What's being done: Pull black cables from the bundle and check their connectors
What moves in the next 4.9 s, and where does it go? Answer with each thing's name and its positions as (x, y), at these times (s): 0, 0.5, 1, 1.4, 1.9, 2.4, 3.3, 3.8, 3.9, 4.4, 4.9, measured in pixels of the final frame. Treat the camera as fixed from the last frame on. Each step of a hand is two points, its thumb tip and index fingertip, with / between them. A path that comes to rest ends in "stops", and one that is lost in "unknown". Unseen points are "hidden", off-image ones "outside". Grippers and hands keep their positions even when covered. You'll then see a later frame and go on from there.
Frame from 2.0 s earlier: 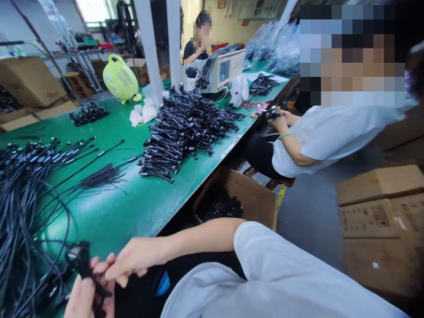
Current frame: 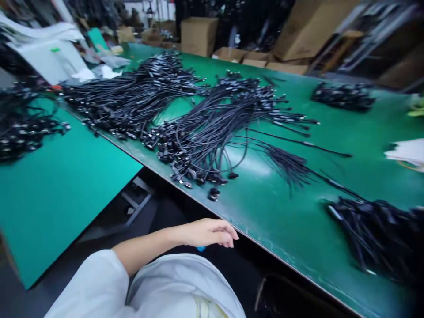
black cable with connectors: hidden hidden (172, 168) (174, 198) (200, 123) (191, 171) (211, 160) (238, 215) (233, 211) (243, 206) (245, 216)
left hand: (239, 240)/(238, 241) (183, 198)/(189, 200) (159, 186)/(168, 171) (169, 212)/(181, 227) (107, 179)/(112, 188) (124, 173)/(134, 168) (175, 172)/(185, 163) (229, 224)/(229, 234) (222, 209)/(226, 225) (220, 190)/(225, 215) (219, 189)/(224, 211)

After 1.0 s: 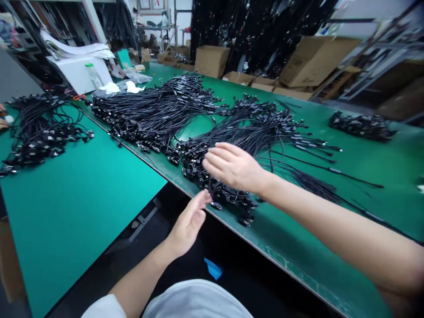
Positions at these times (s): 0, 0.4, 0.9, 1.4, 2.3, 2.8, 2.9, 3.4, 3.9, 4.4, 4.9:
black cable with connectors: (211, 190) (232, 231) (262, 152) (251, 201) (261, 188) (309, 259) (303, 253) (303, 245) (307, 257) (276, 227) (262, 221)
left hand: (200, 209)/(205, 193) (232, 249)/(240, 267) (158, 201)/(162, 212) (180, 197)/(188, 192) (222, 197)/(232, 188) (305, 271)/(296, 280) (300, 253)/(298, 271) (271, 221)/(279, 252) (272, 221)/(284, 249) (260, 219)/(271, 224) (268, 227)/(268, 211)
right hand: (210, 165)/(206, 163) (231, 187)/(221, 179) (353, 105)/(329, 108) unknown

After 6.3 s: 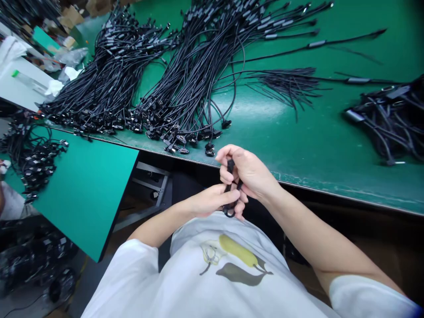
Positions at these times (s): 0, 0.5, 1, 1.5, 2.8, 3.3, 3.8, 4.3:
black cable with connectors: (231, 184) (239, 179) (224, 163) (255, 161) (243, 176) (248, 192) (247, 167) (244, 126)
left hand: (241, 190)/(243, 205) (237, 173)/(241, 191) (212, 148)/(224, 153) (261, 171)/(254, 182) (243, 174)/(240, 187) (245, 195)/(236, 192) (241, 165)/(236, 168) (243, 129)/(239, 144)
right hand: (235, 146)/(220, 159) (251, 134)/(228, 150) (221, 170)/(224, 147) (244, 142)/(244, 141) (251, 176)/(251, 181) (249, 192)/(253, 206) (247, 160)/(252, 177) (308, 92)/(303, 98)

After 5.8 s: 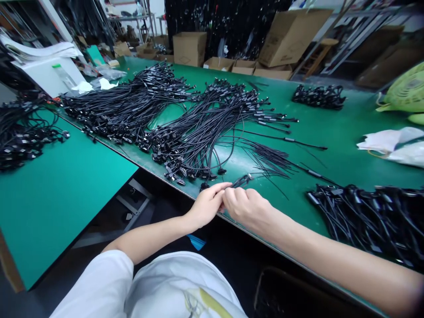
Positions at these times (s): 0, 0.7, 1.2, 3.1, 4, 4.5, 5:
black cable with connectors: (233, 185) (232, 193) (235, 204) hidden hidden hidden hidden
black cable with connectors: hidden hidden hidden hidden hidden (330, 115) (237, 155)
left hand: (226, 192)/(233, 185) (229, 196)/(238, 202) (236, 204)/(233, 195) (204, 174)/(207, 163) (204, 150)/(202, 133) (200, 141)/(208, 159) (176, 148)/(192, 144)
right hand: (232, 196)/(236, 202) (241, 198)/(242, 207) (241, 197)/(238, 207) (262, 163)/(255, 161) unknown

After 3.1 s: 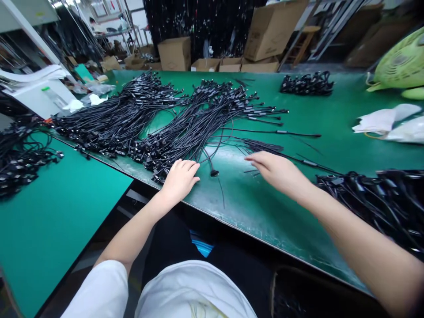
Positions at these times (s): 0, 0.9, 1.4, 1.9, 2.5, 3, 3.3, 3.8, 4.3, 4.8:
black cable with connectors: hidden hidden (300, 113) (223, 159) (193, 176) (195, 171) (218, 206) (222, 209) (226, 222) (228, 234)
left hand: (198, 179)/(200, 168) (193, 156)/(189, 139) (182, 150)/(193, 167) (160, 160)/(176, 154) (159, 171)/(175, 166) (157, 166)/(172, 162) (218, 213)/(226, 216) (210, 206)/(213, 226) (227, 241)/(220, 249) (231, 230)/(233, 244)

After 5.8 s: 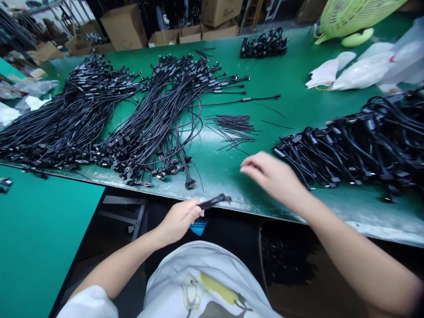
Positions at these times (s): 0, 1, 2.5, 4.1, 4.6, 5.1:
black cable with connectors: (211, 203) (220, 183) (192, 211) hidden hidden hidden
left hand: (202, 205)/(203, 217) (207, 193)/(217, 187) (184, 192)/(213, 202) (193, 195)/(195, 183) (186, 193)/(190, 182) (154, 171)/(161, 173)
right hand: (239, 170)/(240, 171) (218, 204)/(207, 202) unknown

